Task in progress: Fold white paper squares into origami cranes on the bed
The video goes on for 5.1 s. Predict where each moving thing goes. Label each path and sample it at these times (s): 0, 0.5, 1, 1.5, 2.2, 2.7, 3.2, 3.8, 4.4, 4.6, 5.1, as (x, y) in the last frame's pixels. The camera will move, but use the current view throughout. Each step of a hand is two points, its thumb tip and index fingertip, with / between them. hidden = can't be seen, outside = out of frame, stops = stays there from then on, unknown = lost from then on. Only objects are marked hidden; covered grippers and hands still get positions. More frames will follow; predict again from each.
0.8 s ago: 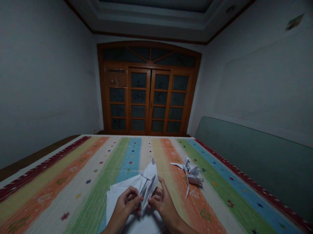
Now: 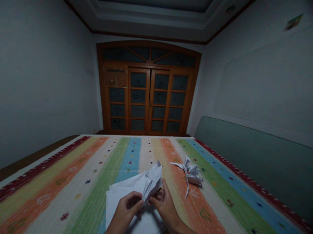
white paper crane (unfolds into a creased sheet): (152, 183) (145, 191) (142, 196) (145, 200) (143, 202) (143, 203) (141, 205) (144, 207) (144, 201) (143, 199) (141, 195)
left hand: (145, 201)/(143, 202) (140, 194)/(135, 182) (140, 197)/(136, 185) (141, 200)/(137, 192) (142, 203)/(140, 190) (140, 202)/(141, 205) (143, 206)/(141, 189) (145, 208)/(141, 200) (136, 207)/(143, 205) (135, 206)/(145, 202) (136, 213)/(148, 198)
right hand: (147, 196)/(157, 175) (145, 211)/(147, 187) (148, 197)/(146, 199) (147, 200)/(144, 193) (147, 200)/(147, 195) (149, 199)/(146, 205) (144, 208)/(145, 192) (152, 201)/(150, 202) (155, 203)/(148, 201) (158, 199)/(150, 197) (147, 204)/(145, 195)

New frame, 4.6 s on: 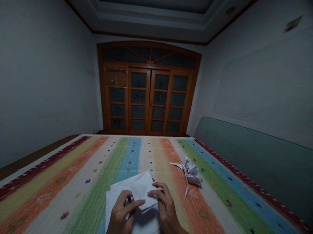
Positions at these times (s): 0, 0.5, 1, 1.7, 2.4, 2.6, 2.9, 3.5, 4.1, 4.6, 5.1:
left hand: (134, 206)/(144, 202) (135, 212)/(147, 198) (140, 216)/(149, 201) (146, 226)/(147, 197) (135, 208)/(143, 204) (139, 211)/(145, 198) (139, 215)/(145, 197) (125, 198)/(138, 184) (122, 206)/(137, 188) (131, 200)/(138, 191) (137, 207)/(142, 189)
right hand: (157, 199)/(149, 197) (146, 203)/(144, 195) (150, 194)/(150, 200) (159, 191)/(156, 187) (160, 182)/(159, 179) (154, 189)/(154, 182) (146, 208)/(151, 177) (156, 191)/(156, 174) (159, 192)/(150, 189) (151, 200)/(144, 192) (146, 214)/(142, 190)

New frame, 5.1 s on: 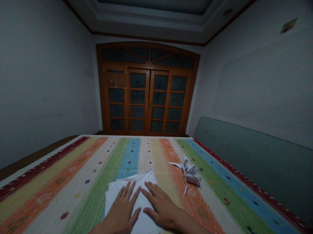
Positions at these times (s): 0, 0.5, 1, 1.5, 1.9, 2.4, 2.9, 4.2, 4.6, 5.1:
white paper crane (unfolds into a creased sheet): (140, 203) (129, 180) stops
white paper crane (unfolds into a creased sheet): (192, 174) (192, 174) (192, 174) (191, 174) (190, 173) (159, 182) (147, 192) (142, 198) (142, 198) (143, 195)
left hand: (137, 207)/(141, 188) (141, 213)/(142, 188) (141, 211)/(142, 187) (141, 211)/(142, 187) (141, 210)/(142, 188) (140, 211)/(143, 188) (139, 204)/(142, 189) (143, 189)/(138, 195) (144, 192)/(139, 191) (141, 192)/(136, 182)
right hand: (145, 214)/(141, 189) (148, 202)/(147, 183) (153, 196)/(152, 181) (184, 174)/(177, 167) (185, 174)/(180, 172) (164, 181)/(155, 176) (152, 192)/(145, 186) (143, 195)/(144, 194) (141, 195)/(147, 196) (144, 193)/(149, 188)

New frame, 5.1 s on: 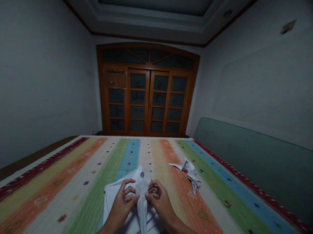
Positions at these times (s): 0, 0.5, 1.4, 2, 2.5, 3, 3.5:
left hand: (140, 193)/(135, 183) (139, 194)/(138, 184) (137, 193)/(135, 202) (139, 196)/(135, 196) (142, 202)/(137, 198) (139, 196)/(137, 200) (138, 199)/(139, 201)
right hand: (143, 195)/(149, 189) (144, 196)/(144, 196) (148, 200)/(145, 194) (145, 198)/(147, 191) (145, 197)/(146, 193) (145, 198)/(147, 193) (150, 202)/(151, 183)

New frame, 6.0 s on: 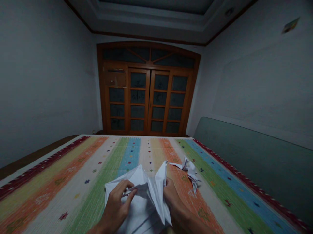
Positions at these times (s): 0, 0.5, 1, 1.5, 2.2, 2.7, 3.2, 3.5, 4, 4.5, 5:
white paper crane (unfolds into a creased sheet): (156, 191) (148, 183) (153, 197) (143, 194) (139, 190) (136, 198) (136, 199) (137, 199) (138, 200) (141, 198) (141, 198)
left hand: (136, 188)/(134, 193) (129, 180)/(126, 186) (137, 206)/(137, 182) (127, 181)/(129, 185) (120, 176)/(120, 163) unknown
right hand: (152, 180)/(151, 185) (157, 177)/(156, 175) unknown

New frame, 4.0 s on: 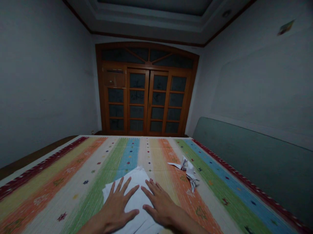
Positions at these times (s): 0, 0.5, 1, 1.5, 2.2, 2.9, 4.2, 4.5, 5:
white paper crane with long pointed wing: (183, 165) (183, 165) (183, 165) (182, 164) (170, 162) (141, 194) (134, 190) (135, 189) (135, 199)
left hand: (138, 212)/(138, 187) (137, 211)/(137, 187) (137, 210)/(137, 187) (138, 211)/(138, 187) (136, 211)/(138, 187) (142, 207)/(144, 196) (132, 191)/(130, 182) (132, 191)/(130, 183) (132, 193)/(134, 186)
right hand: (144, 210)/(142, 188) (153, 191)/(152, 180) (177, 167)/(175, 162) (187, 164)/(185, 163) (178, 158)/(175, 158) (151, 176)/(154, 176) (143, 191)/(150, 190) (144, 198)/(149, 189) (146, 213)/(138, 193)

